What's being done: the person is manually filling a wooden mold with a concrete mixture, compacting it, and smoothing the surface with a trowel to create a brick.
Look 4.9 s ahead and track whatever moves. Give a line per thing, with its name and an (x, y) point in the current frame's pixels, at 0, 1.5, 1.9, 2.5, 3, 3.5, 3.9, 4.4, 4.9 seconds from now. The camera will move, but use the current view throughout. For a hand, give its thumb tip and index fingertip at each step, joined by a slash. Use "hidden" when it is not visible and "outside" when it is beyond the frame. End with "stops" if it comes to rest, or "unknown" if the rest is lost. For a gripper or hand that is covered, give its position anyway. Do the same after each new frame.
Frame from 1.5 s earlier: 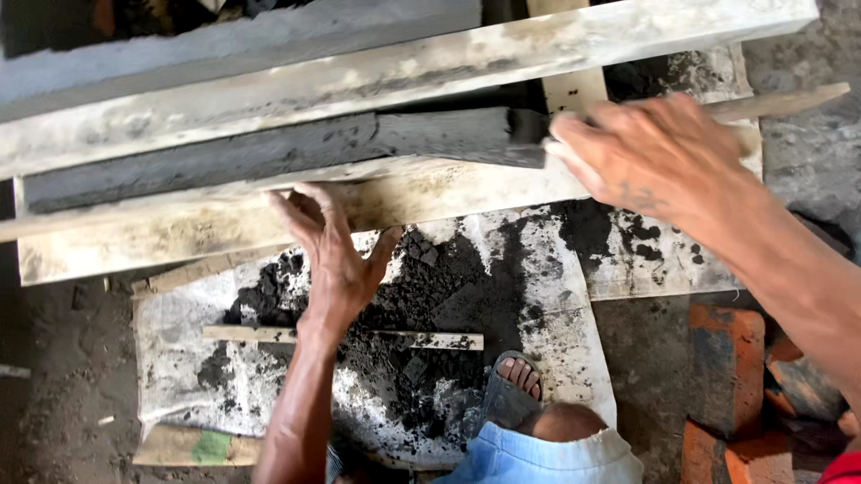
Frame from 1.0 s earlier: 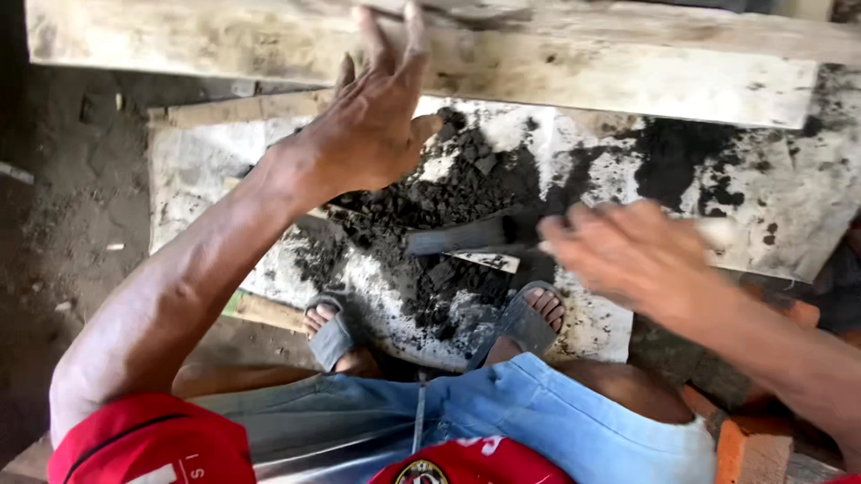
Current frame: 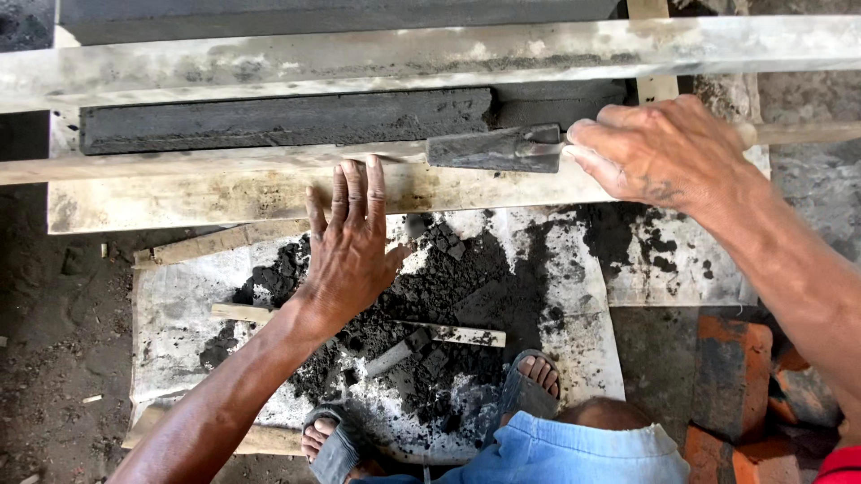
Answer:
narrow steel trowel with wooden handle: (562, 147) (529, 254) (509, 226) (446, 142) (402, 136) (434, 213) (479, 282) (350, 171) (315, 153)
left hand: (415, 251)/(374, 167) (344, 251)/(335, 168) (344, 249)/(319, 170) (349, 250)/(321, 168) (355, 252)/(320, 165) (296, 235)/(294, 174) (294, 241)/(289, 225) (304, 252)/(289, 212) (353, 238)/(298, 172)
right hand: (583, 155)/(599, 144) (555, 285)/(559, 257) (520, 229)/(565, 247) (457, 150)/(491, 141) (427, 138)/(449, 136) (448, 227)/(447, 194) (495, 297)/(498, 297) (369, 177)/(392, 174) (333, 156)/(360, 158)

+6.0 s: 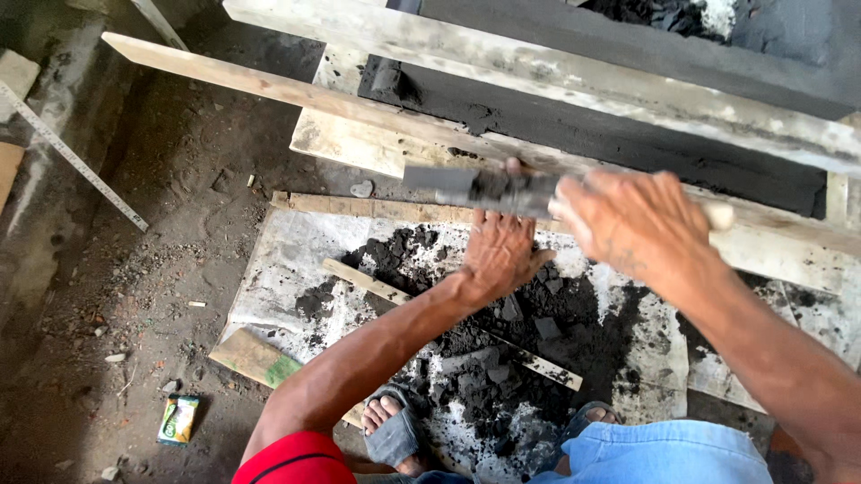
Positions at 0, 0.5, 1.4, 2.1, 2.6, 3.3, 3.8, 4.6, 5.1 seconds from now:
narrow steel trowel with wooden handle: (549, 198) (452, 169) (443, 139) (539, 170) (615, 193) (740, 229) (814, 253) (814, 243) (809, 235)
left hand: (559, 249)/(541, 190) (565, 255)/(552, 203) (542, 248)/(566, 210) (556, 253)/(551, 193) (562, 252)/(552, 183) (560, 254)/(561, 175) (591, 254)/(574, 175) stops
right hand: (569, 211)/(590, 201) (468, 174)/(472, 174) (468, 148)/(466, 144) (550, 168)/(570, 174) (638, 201)/(649, 200) (759, 236)/(781, 246) (829, 264)/(836, 254) (841, 258)/(860, 251) (850, 248)/(855, 234)

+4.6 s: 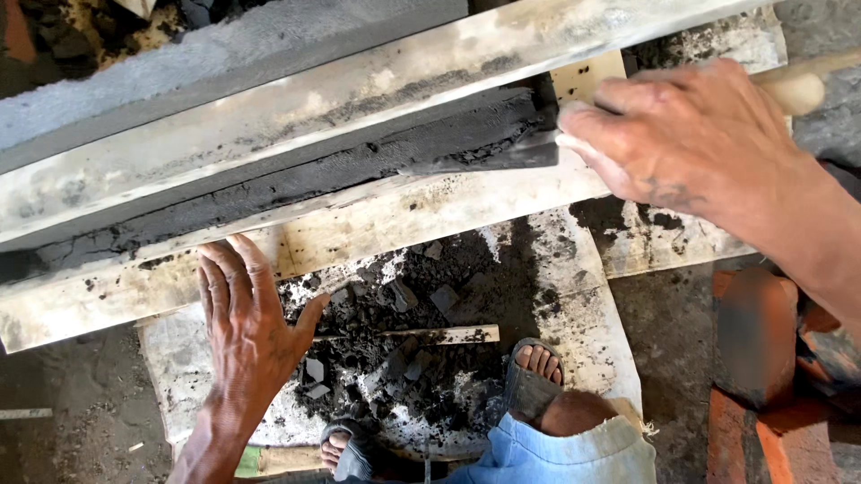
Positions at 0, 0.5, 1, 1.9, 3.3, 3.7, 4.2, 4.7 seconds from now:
narrow steel trowel with wooden handle: (562, 141) (556, 131) (532, 137) (557, 180) (85, 291) (170, 258) (319, 207) (431, 303)
left hand: (332, 296)/(240, 236) (329, 303)/(238, 243) (328, 301)/(239, 243) (308, 313)/(232, 250) (303, 281)/(282, 237) (281, 270)/(266, 248) (271, 283)/(255, 238) (275, 280)/(242, 241)
right hand: (597, 147)/(612, 128) (601, 129)/(603, 104) (566, 144)/(587, 124) (585, 204)/(588, 176) (116, 284)/(109, 287) (187, 251)/(208, 259) (357, 208)/(357, 206) (450, 334)/(444, 306)

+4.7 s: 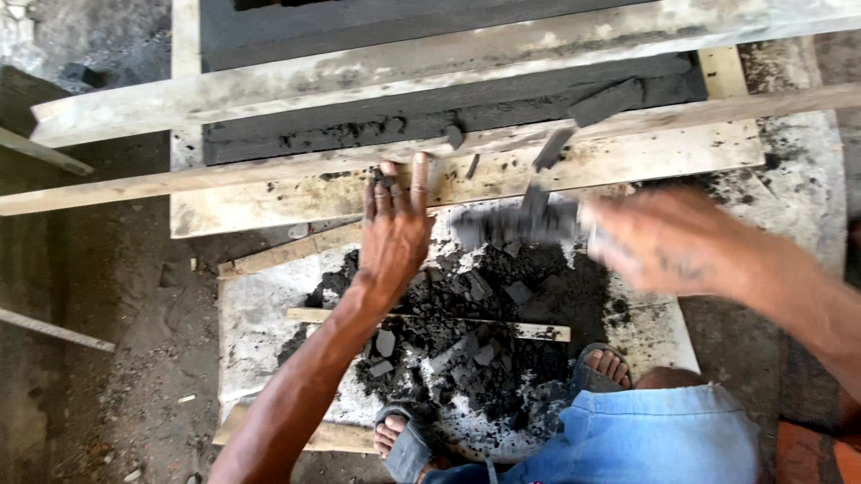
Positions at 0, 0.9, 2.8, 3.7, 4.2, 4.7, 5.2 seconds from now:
narrow steel trowel with wooden handle: (584, 223) (711, 80) (629, 335) (600, 348) (610, 328) (607, 305) (607, 305)
left hand: (418, 210)/(419, 160) (443, 220)/(422, 158) (543, 111)/(539, 112) (542, 78)/(540, 95) (539, 122)/(546, 142) (445, 444)/(430, 394) (441, 454)/(422, 394)
right hand: (602, 247)/(592, 229) (731, 112)/(735, 85) (619, 401)/(635, 331) (612, 367)/(609, 352) (616, 340)/(612, 327) (517, 311)/(524, 311) (581, 151)/(587, 129)

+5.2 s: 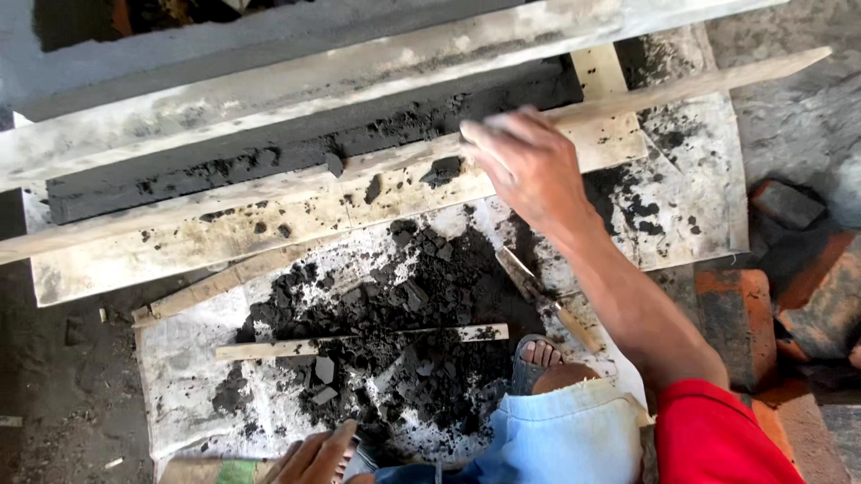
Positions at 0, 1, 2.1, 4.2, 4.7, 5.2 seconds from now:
narrow steel trowel with wooden handle: (546, 298) (546, 298) (546, 298) (546, 298) (546, 298) (574, 308)
left hand: (377, 480)/(354, 421) (364, 472)/(343, 429) outside/(352, 477) unknown
right hand: (466, 158)/(466, 136) (510, 99)/(544, 96) (327, 129)/(369, 130) (571, 357)/(589, 333) (575, 363)/(592, 358) (595, 336)/(599, 327)

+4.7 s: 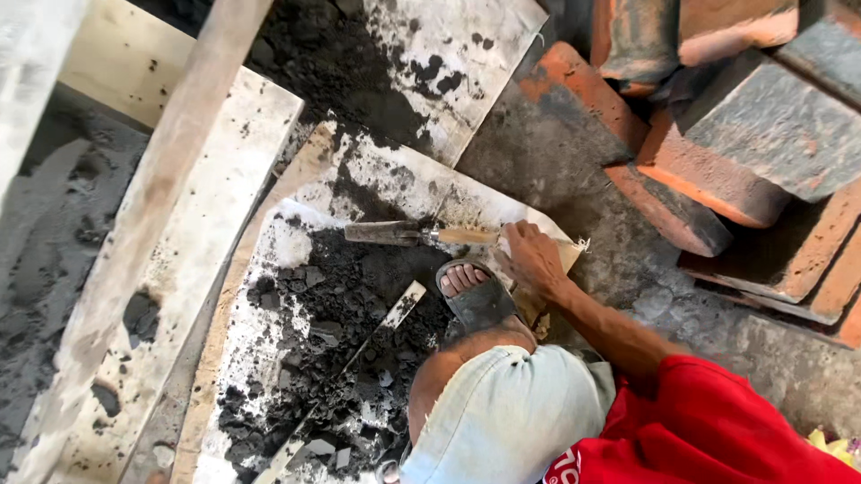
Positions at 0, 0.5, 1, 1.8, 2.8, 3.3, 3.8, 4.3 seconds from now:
narrow steel trowel with wooden handle: (428, 234) (450, 231) (392, 175) outside outside outside outside outside
right hand: (494, 257)/(504, 239) (480, 241)/(477, 227) (415, 183)/(399, 175) outside outside outside outside outside

